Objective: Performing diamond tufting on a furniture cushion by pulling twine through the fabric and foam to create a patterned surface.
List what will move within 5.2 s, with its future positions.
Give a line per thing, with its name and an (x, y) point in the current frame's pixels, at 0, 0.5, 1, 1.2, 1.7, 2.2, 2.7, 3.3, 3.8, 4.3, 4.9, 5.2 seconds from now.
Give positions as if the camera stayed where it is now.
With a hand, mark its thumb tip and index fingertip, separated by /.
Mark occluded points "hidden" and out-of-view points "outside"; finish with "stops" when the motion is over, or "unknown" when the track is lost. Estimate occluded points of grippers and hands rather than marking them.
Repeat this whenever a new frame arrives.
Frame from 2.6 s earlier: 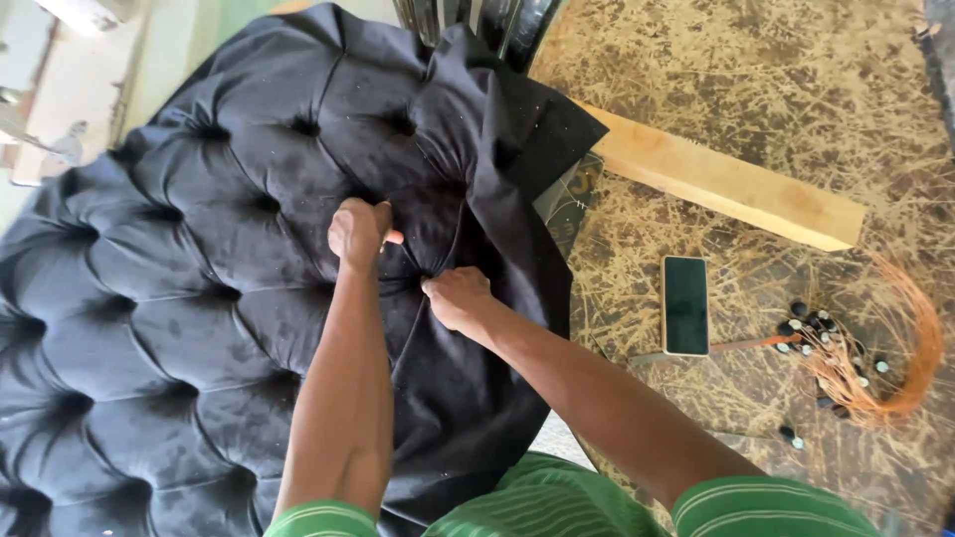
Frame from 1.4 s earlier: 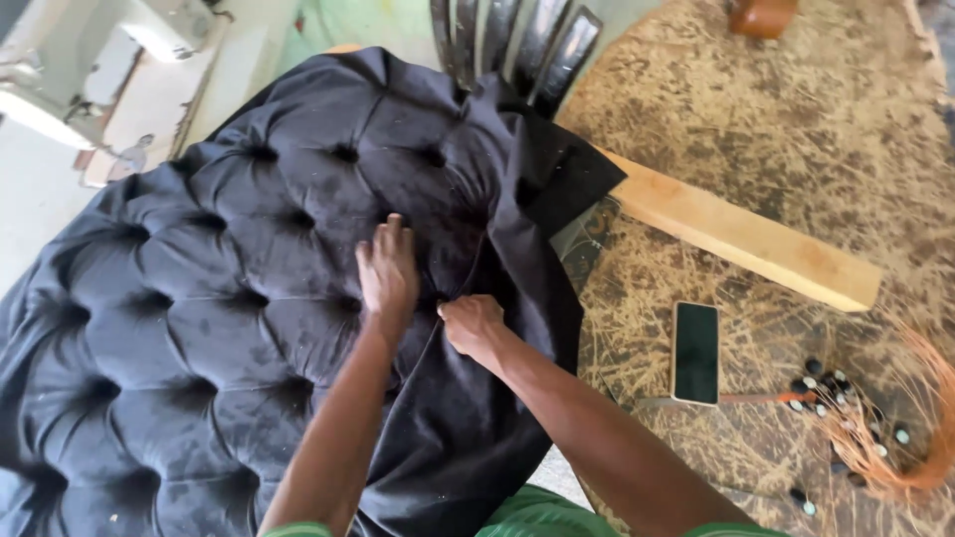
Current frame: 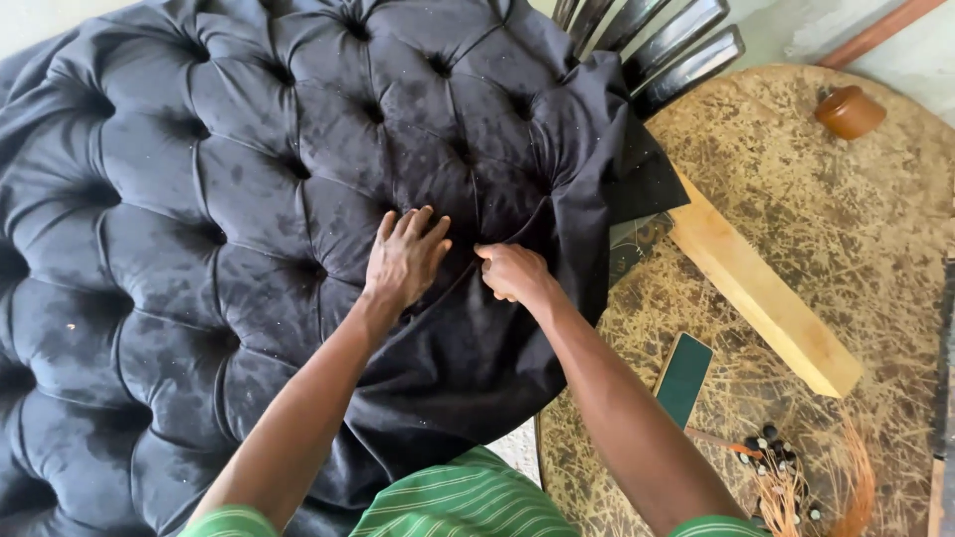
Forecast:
long metal tufting needle: (706, 499) (706, 499) (706, 499) (706, 499) (706, 499) (706, 499) (706, 499) (706, 499) (615, 460) (588, 384) (534, 233) (531, 213)
left hand: (453, 245)/(450, 221) (468, 233)/(458, 232) (476, 236)/(466, 227) (478, 227)/(471, 219) (408, 221)/(409, 217) (462, 242)/(470, 221) (477, 258)/(460, 185) (467, 259)/(464, 182) (466, 242)/(483, 212) (512, 269)/(488, 239) (541, 323)/(492, 238) (540, 317)/(492, 239)
right hand: (486, 272)/(477, 253) (492, 258)/(481, 242) (495, 260)/(481, 248) (490, 267)/(485, 266) (493, 264)/(492, 271) (491, 267)/(491, 268) (472, 281)/(470, 255) (583, 382)/(559, 364) (620, 480)/(620, 474) unknown

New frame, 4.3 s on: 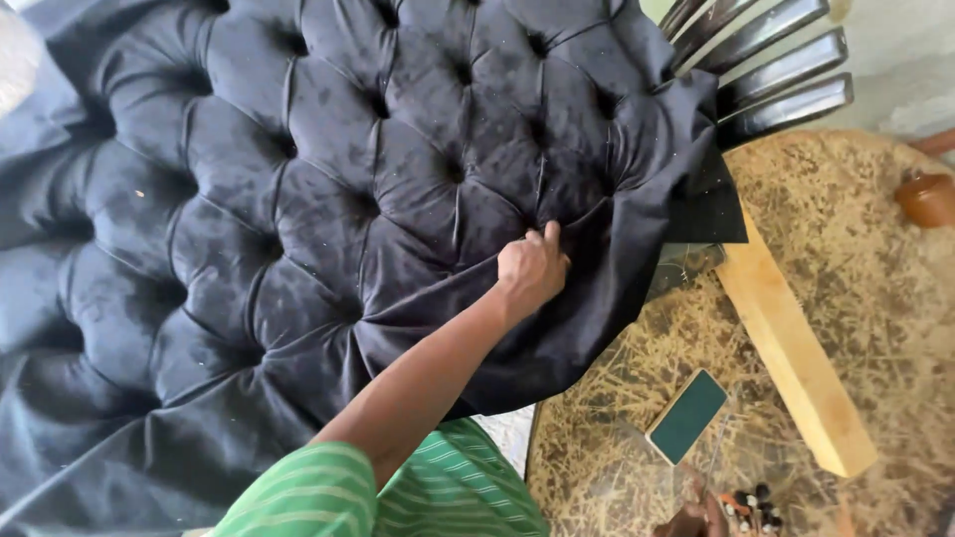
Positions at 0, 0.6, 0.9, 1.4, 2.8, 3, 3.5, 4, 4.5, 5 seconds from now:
long metal tufting needle: (611, 384) (630, 229) (632, 212) (638, 198) (647, 228) (633, 220) (658, 207) (582, 221) (609, 242) (609, 242)
left hand: (565, 262)/(549, 227) (581, 319)/(556, 226) (582, 313)/(555, 227) (582, 312)/(555, 229) (586, 313)/(557, 236) (584, 313)/(558, 241) (587, 313)/(561, 233) (569, 313)/(522, 287) (586, 320)/(567, 236) (594, 331)/(566, 248)

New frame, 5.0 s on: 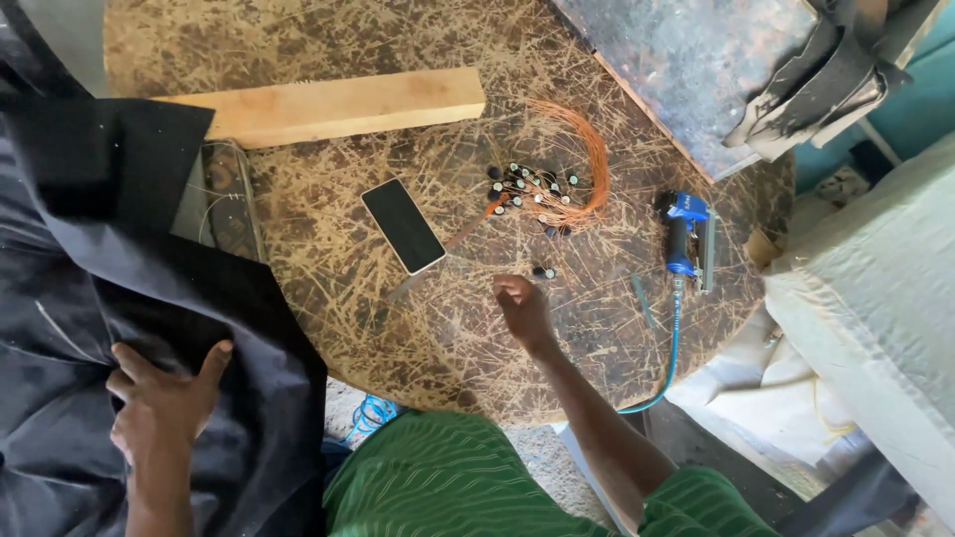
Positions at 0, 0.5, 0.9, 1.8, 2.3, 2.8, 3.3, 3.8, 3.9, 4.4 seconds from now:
orange twine strand with button: hidden (553, 237) (440, 301) (329, 375) (315, 400) (286, 474) (307, 470) (285, 501) (283, 503) (250, 497)
left hand: (223, 342)/(109, 352) (231, 416)/(164, 400) (312, 467)/(287, 417) (266, 533)/(295, 507) outside outside outside outside/(268, 536) outside outside
right hand: (500, 288)/(497, 279) (534, 263)/(532, 255) (419, 318)/(407, 311) (385, 272)/(381, 246) (420, 216)/(420, 205) (385, 336)/(388, 326) (348, 388)/(342, 383) (315, 456)/(312, 453) (316, 442)/(314, 441) (296, 454)/(294, 451)

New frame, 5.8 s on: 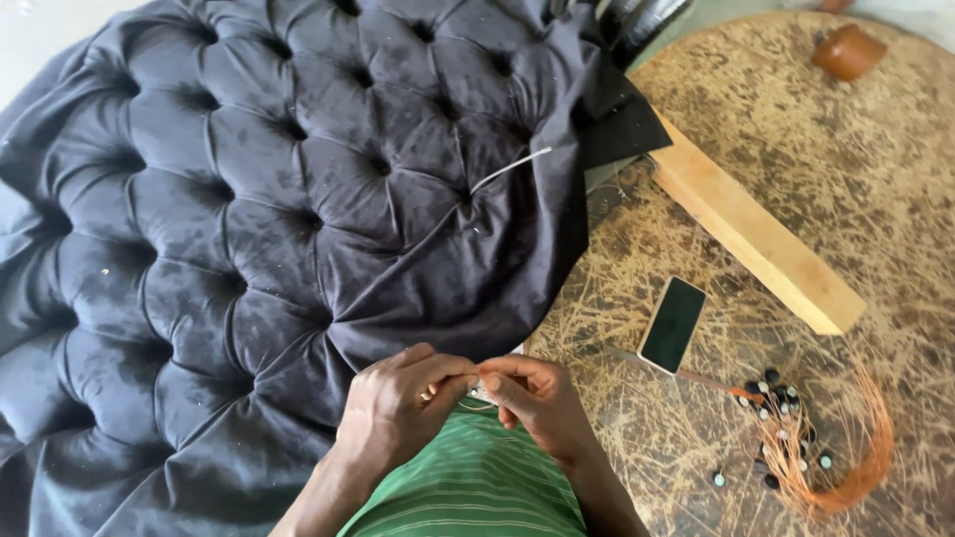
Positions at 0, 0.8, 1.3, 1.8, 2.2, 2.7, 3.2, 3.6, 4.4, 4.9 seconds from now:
orange twine strand with button: (477, 388) (479, 362) (516, 286) (530, 264) stops
left hand: (470, 374)/(472, 371) (445, 361)/(445, 345) (417, 367)/(373, 307) stops
right hand: (485, 378)/(473, 376) (502, 351)/(496, 357) (559, 195)/(553, 195) (553, 160)/(549, 159) (548, 163)/(546, 162) (550, 156)/(546, 157) (552, 159)/(549, 163) (550, 162)/(549, 166) (538, 154)/(533, 153) (534, 154)/(524, 156)

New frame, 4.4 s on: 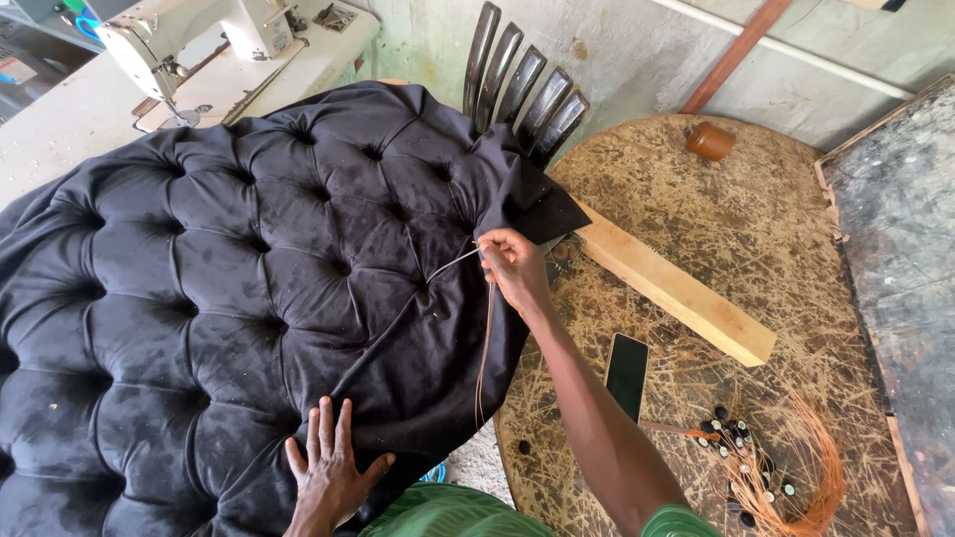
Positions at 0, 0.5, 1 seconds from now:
long metal tufting needle: (455, 261) (449, 262) (427, 277)
orange twine strand with button: (486, 334) (483, 336) (472, 359)
right hand: (481, 244)/(478, 243) (478, 244)/(471, 246) (436, 276)/(430, 279)

